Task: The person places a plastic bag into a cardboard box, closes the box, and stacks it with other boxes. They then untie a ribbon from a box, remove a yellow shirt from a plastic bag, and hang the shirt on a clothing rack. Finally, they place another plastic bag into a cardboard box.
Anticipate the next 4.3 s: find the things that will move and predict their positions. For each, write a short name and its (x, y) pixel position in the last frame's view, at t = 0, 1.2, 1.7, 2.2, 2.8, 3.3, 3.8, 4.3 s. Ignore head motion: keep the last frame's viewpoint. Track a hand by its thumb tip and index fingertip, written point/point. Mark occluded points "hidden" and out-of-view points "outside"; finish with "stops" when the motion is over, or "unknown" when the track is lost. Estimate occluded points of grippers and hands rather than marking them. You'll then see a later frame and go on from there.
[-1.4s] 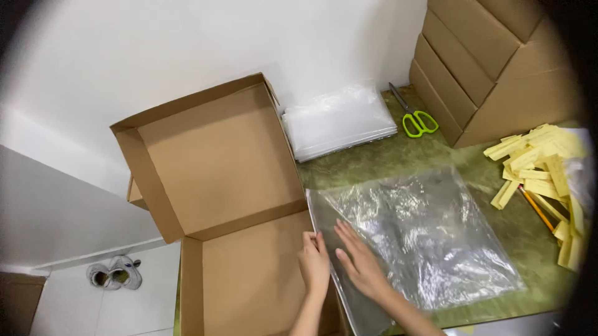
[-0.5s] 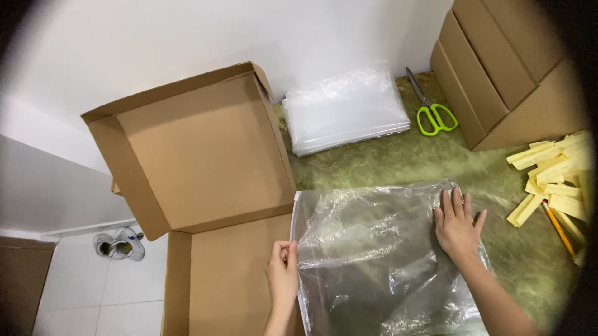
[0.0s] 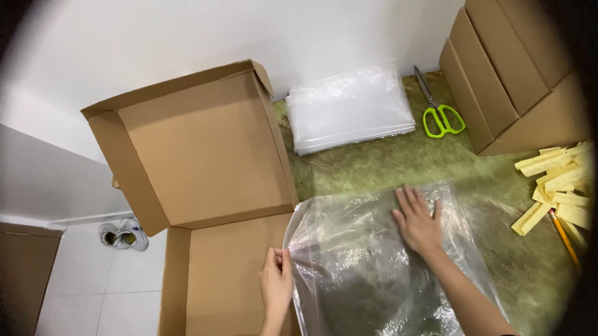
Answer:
clear plastic zip bag: (388, 266) (485, 245) outside (597, 329) (482, 286) (416, 236) (419, 227) (418, 221)
left hand: (285, 252)/(285, 261) (331, 204)/(380, 231) (449, 249)/(479, 239) (466, 236)/(474, 226) (393, 223)/(391, 189) (353, 212)/(339, 193) (384, 207)/(378, 188) (383, 208)/(377, 186)
right hand: (392, 210)/(398, 188) outside outside outside (589, 300)/outside (479, 225)/(496, 214) (398, 212)/(395, 194) (392, 208)/(393, 186)

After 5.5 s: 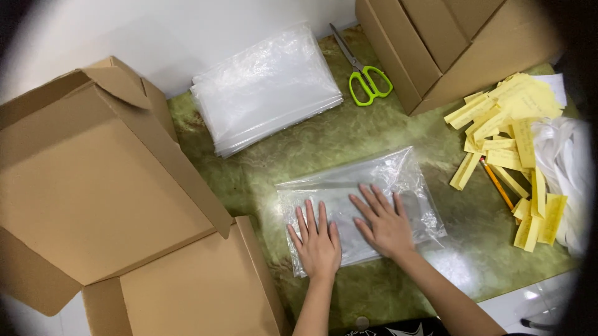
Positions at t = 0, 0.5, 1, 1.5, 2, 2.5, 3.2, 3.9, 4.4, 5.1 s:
clear plastic zip bag: (360, 211) (355, 211) (362, 208) (353, 204) (359, 212) (358, 209) (360, 213) (360, 208) (354, 200) (342, 214)
left hand: (334, 223)/(321, 202) (330, 224)/(315, 202) (332, 206)/(325, 181) (322, 201)/(307, 179) (302, 216)/(274, 206) (293, 225)/(287, 221) (296, 232)/(298, 232) (301, 233)/(284, 219) (332, 229)/(335, 229) (310, 237)/(311, 243)
right hand: (354, 221)/(351, 193) (394, 199)/(399, 173) (329, 204)/(327, 179) (378, 172)/(382, 148) (421, 170)/(429, 150) (424, 213)/(432, 203) (434, 197)/(434, 197) (426, 206)/(431, 200) (381, 264)/(386, 278) (367, 192)/(366, 191)

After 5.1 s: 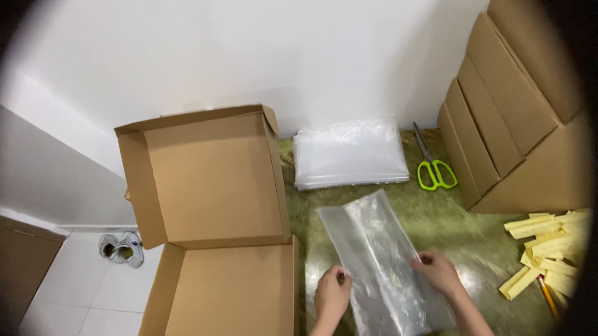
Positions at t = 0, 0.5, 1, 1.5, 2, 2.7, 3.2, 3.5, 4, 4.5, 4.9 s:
clear plastic zip bag: (383, 269) (382, 155) (352, 142) (350, 144) (349, 147) (350, 147) (345, 150) stops
plain cardboard mailer box: (220, 233) (220, 233) (220, 233) (220, 233) (220, 233) (220, 233) (220, 233) (220, 233) (241, 242) (233, 276) (206, 323)
left hand: (348, 276)/(347, 282) (336, 142)/(337, 133) (321, 180)/(307, 171) (310, 186)/(297, 179) (300, 189)/(292, 183) (305, 184)/(296, 180) (333, 219)/(341, 212) (206, 252)/(217, 243) (160, 320)/(164, 308) (127, 301)/(134, 285) (57, 330)/(84, 301)
right hand: (411, 261)/(411, 262) (391, 204)/(388, 204) (351, 171)/(352, 175) (382, 169)/(382, 173) (409, 170)/(410, 171) (402, 171)/(413, 169) (362, 175)/(365, 172) (277, 173)/(297, 156) (276, 177)/(279, 172) (272, 248)/(283, 230) outside/(266, 326)

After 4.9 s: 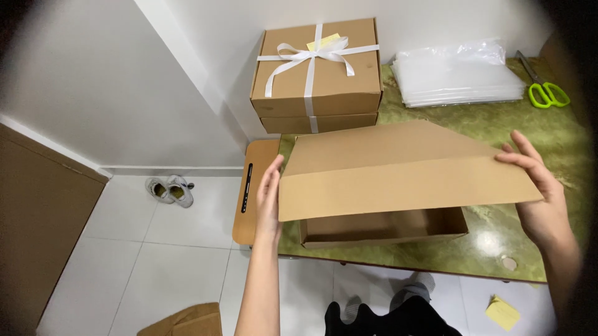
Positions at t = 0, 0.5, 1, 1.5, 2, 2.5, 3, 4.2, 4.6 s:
plain cardboard mailer box: (397, 182) (377, 184) (410, 171) (437, 149) (431, 132) (426, 129) (427, 130) (510, 125) outside
left hand: (276, 172)/(282, 158) (309, 222)/(295, 214) (282, 181)/(302, 162) (297, 140)/(299, 118) (309, 111)/(300, 101) (310, 102)/(303, 91) (308, 102)/(304, 95) (386, 143)/(355, 114) outside
right hand: (504, 179)/(499, 160) (471, 237)/(460, 230) (516, 190)/(529, 159) outside/(563, 136) (591, 134)/(555, 122) (582, 116)/(578, 95) (577, 112)/(594, 62) outside outside

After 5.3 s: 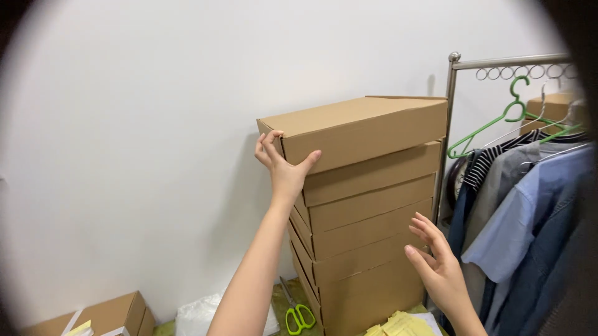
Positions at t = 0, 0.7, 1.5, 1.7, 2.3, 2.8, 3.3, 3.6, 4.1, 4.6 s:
plain cardboard mailer box: (355, 131) (366, 129) (355, 148) (355, 148) hidden hidden hidden hidden hidden hidden
cardboard gift box with white ribbon: (89, 319) (89, 319) (89, 319) (89, 319) (89, 319) (89, 319) outside outside outside outside
white ribbon: (73, 324) (73, 324) (73, 324) (73, 324) (73, 324) (73, 324) (73, 324) (73, 324) outside outside
left hand: (317, 154)/(284, 135) (331, 161)/(311, 130) (340, 205)/(343, 176) (322, 271)/(329, 250) outside outside outside outside outside outside
right hand: (410, 250)/(413, 222) (378, 187)/(397, 165) (363, 230)/(388, 220) (362, 271)/(384, 257) outside outside outside outside outside outside

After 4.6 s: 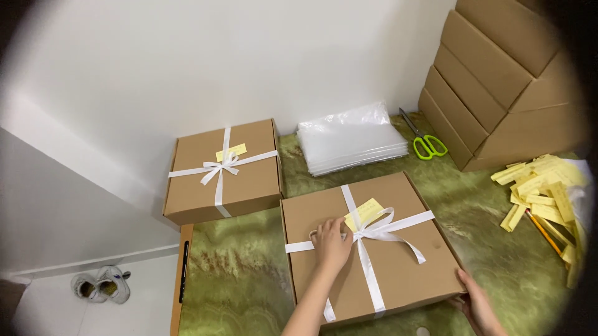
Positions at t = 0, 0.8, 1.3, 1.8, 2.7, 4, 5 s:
yellow paper note: (363, 215) (359, 219) (381, 209) (497, 227) (554, 161) hidden hidden
white ribbon: (358, 234) (353, 239) (353, 239) (353, 239) (353, 239) (358, 245) (350, 256)
left hand: (349, 233)/(344, 220) (340, 230)/(338, 219) (350, 227)/(346, 218) (473, 232)/(468, 224) (494, 196)/(494, 197) (326, 274)/(315, 266) (287, 281)/(287, 284)
right hand: (460, 272)/(451, 269) (371, 214)/(375, 209) (397, 206)/(401, 202) (518, 232)/(522, 223) (566, 162)/(566, 164) (398, 289)/(399, 289) (573, 234)/(552, 225)

